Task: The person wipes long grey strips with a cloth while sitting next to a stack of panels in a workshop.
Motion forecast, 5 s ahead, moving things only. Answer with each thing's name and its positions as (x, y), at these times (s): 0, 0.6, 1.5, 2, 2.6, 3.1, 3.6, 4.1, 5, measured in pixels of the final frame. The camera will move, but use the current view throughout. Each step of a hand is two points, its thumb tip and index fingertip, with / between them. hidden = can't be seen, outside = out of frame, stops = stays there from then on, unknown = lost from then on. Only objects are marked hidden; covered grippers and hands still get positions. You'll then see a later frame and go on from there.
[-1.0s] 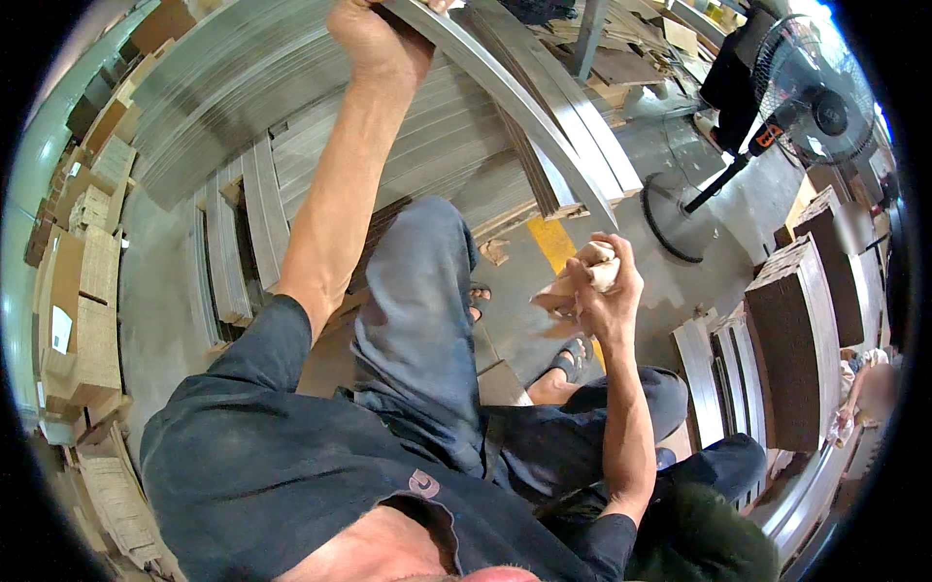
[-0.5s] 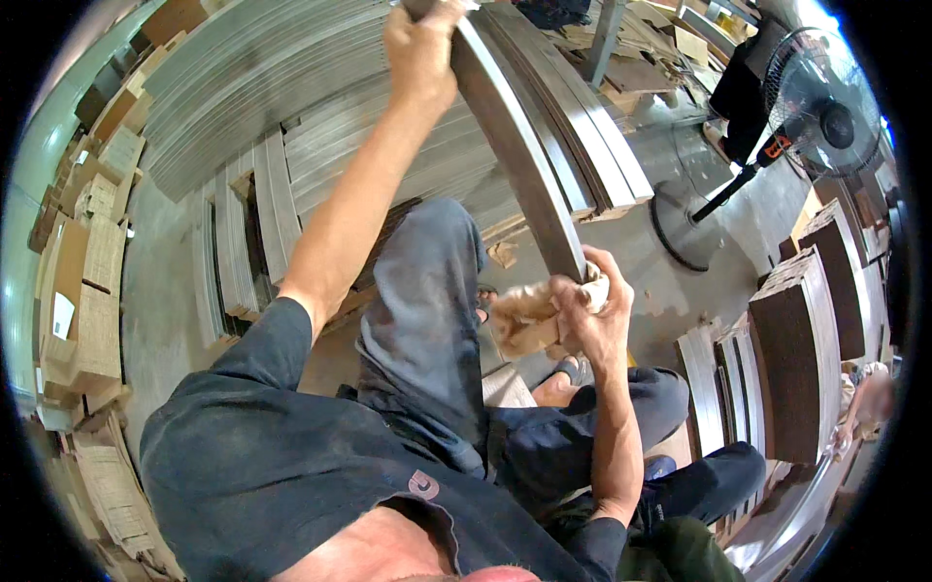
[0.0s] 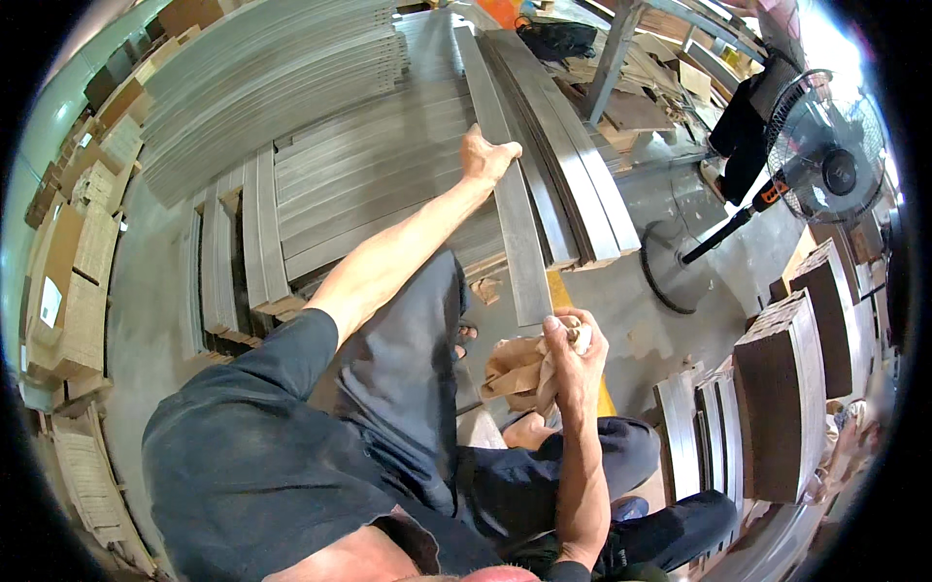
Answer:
long grey strip: (499, 157) (531, 186) (541, 186) stops
beige cloth: (527, 367) (533, 363) (649, 364) (624, 432) (625, 421) (661, 345) (746, 275) (662, 326) (710, 316)
long grey strip: (680, 434) (680, 434) (680, 434) (680, 434) (680, 433) (682, 367) (643, 310) (592, 310) (606, 345)
left hand: (516, 147)/(500, 133) (533, 135)/(517, 124) (583, 210)/(597, 206) (578, 322)/(596, 326) (580, 327)/(599, 329) (606, 336)/(626, 319) (660, 353)/(692, 279) (637, 343)/(654, 333) (628, 388)/(636, 381)
right hand: (550, 321)/(555, 316) (535, 332)/(546, 325) (694, 346)/(704, 323) (642, 412)/(659, 408) (639, 414)/(660, 397) (681, 330)/(698, 304) (817, 250)/(808, 222) (701, 367)/(700, 356) (788, 326)/(784, 298)

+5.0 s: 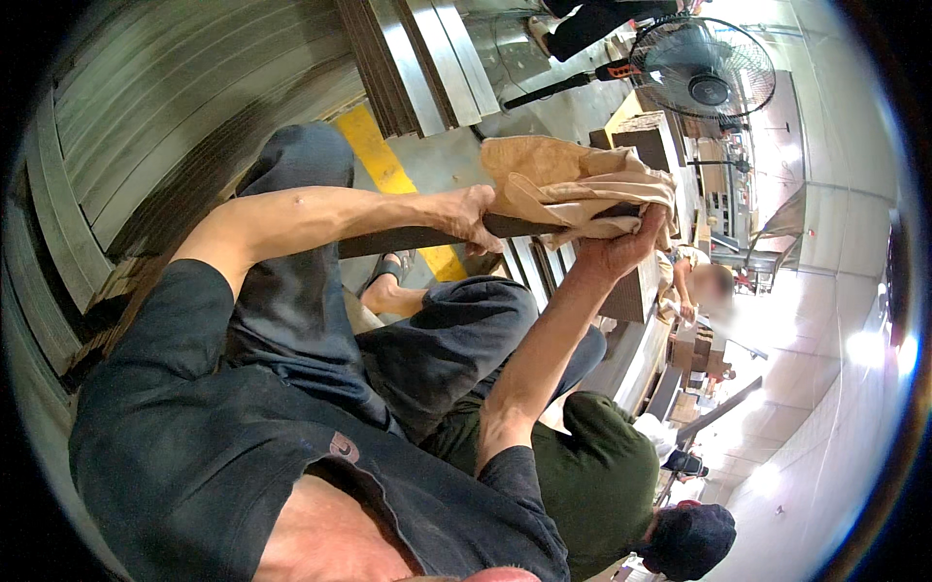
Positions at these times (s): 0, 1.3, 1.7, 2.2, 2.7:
beige cloth: (575, 185) (553, 206) (537, 207) (547, 229) (405, 191)
long grey strip: (498, 227) (496, 245) (769, 462) (622, 305) (565, 278)
left hand: (498, 250)/(501, 241) (490, 236)/(498, 220) (467, 237)/(485, 207) (448, 184)/(453, 159) (393, 215)/(401, 189)
right hand: (657, 210)/(651, 183) (625, 190)/(633, 194) (569, 201)/(583, 193) (597, 223)/(601, 213) (392, 203)/(404, 188)

